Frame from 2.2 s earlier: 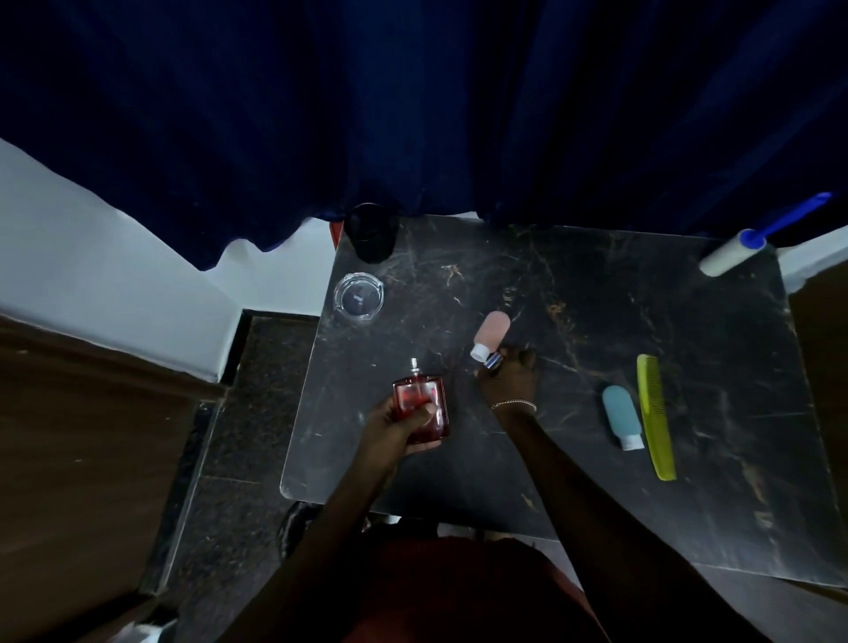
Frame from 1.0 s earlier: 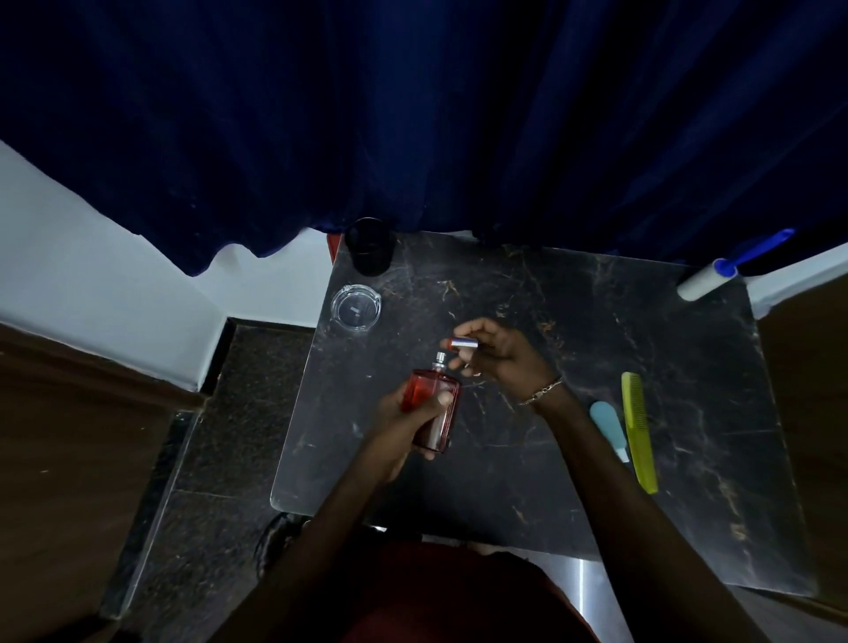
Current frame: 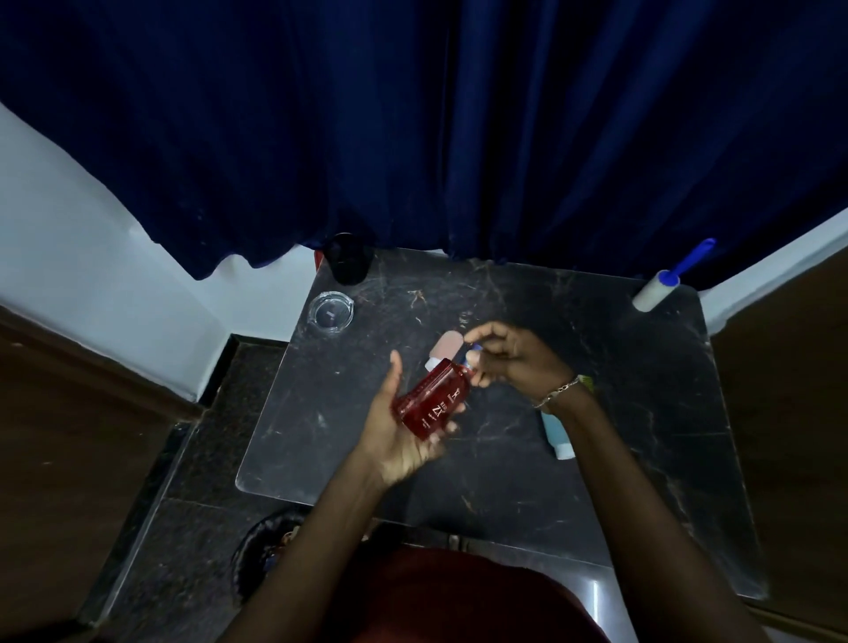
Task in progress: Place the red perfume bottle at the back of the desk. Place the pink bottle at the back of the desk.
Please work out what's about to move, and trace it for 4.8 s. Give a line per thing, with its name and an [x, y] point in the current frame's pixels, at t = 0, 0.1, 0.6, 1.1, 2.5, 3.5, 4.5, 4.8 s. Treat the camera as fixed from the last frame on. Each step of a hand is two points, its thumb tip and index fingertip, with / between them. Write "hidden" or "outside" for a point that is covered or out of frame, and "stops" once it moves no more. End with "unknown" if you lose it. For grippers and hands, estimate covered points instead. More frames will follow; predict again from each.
red perfume bottle: [433, 399] [443, 399] [508, 420] [502, 422] [391, 263] stops
silver perfume cap with red top: [473, 355] [487, 360] [533, 362] [518, 365] [390, 237] stops
left hand: [402, 356]/[465, 390] [424, 361]/[470, 396] [495, 392]/[534, 405] [486, 390]/[528, 401] [386, 292]/[384, 256] [391, 288]/[377, 253] [426, 344]/[417, 327] [435, 346]/[435, 347]
right hand: [469, 359]/[464, 345] [481, 361]/[479, 346] [519, 359]/[520, 345] [508, 371]/[503, 344] [397, 273]/[401, 255] [398, 274]/[400, 258] [455, 349]/[456, 337] [446, 357]/[458, 357]

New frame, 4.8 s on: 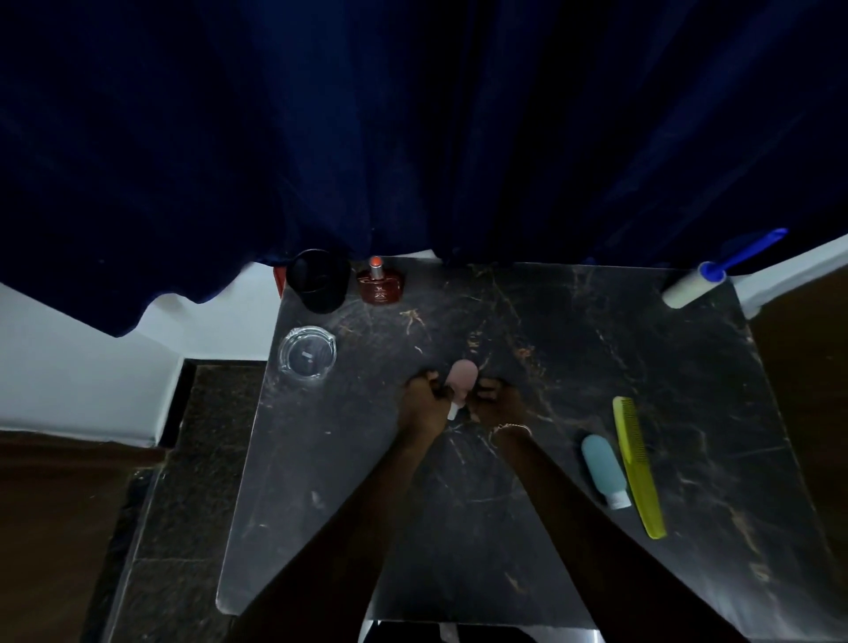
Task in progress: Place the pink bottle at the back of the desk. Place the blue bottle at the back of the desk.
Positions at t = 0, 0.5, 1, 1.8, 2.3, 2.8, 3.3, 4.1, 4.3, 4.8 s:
pink bottle with white cap: [460, 384] [459, 385] [411, 332] [377, 331] stops
light blue bottle with white cap: [604, 469] [604, 469] [604, 469] [604, 469] [604, 469] [604, 469] [604, 469] [602, 464] [599, 462] [587, 459]
left hand: [447, 387]/[446, 387] [447, 390]/[446, 390] [397, 357]/[400, 347] [376, 337]/[363, 329] [373, 347]/[361, 331] [364, 370]/[343, 347] [422, 441]/[400, 396] [597, 473]/[589, 466] [600, 469]/[590, 463] [583, 467]/[579, 456]
right hand: [461, 400]/[474, 394] [454, 398]/[469, 397] [418, 353]/[424, 342] [382, 337]/[389, 329] [388, 340]/[389, 330] [383, 362]/[406, 322] [443, 441]/[465, 391] [616, 473]/[621, 459] [613, 476]/[617, 460] [590, 472]/[597, 465]

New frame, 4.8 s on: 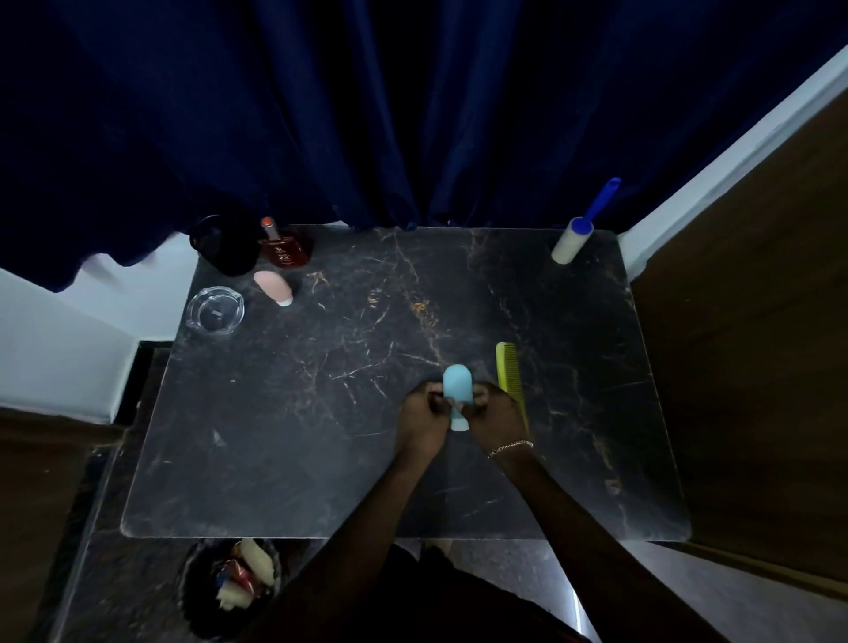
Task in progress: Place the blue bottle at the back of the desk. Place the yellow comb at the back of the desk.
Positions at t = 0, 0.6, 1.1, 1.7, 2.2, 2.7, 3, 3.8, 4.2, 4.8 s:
light blue bottle with white cap: [457, 392] [326, 338] [261, 317] [259, 321] stops
left hand: [448, 397]/[448, 389] [326, 343]/[321, 341] [257, 330]/[251, 317] [249, 329]/[249, 320] [251, 332]/[249, 320] [240, 352]/[239, 336] [263, 384]/[262, 356] [476, 395]/[466, 363] [513, 393]/[511, 400] [454, 363]/[485, 388]
right hand: [452, 400]/[464, 397] [329, 351]/[347, 350] [266, 331]/[278, 313] [264, 331]/[277, 313] [263, 334]/[276, 317] [266, 346]/[289, 312] [288, 376]/[314, 338] [494, 395]/[518, 374] [528, 413]/[531, 400] [515, 394]/[510, 384]

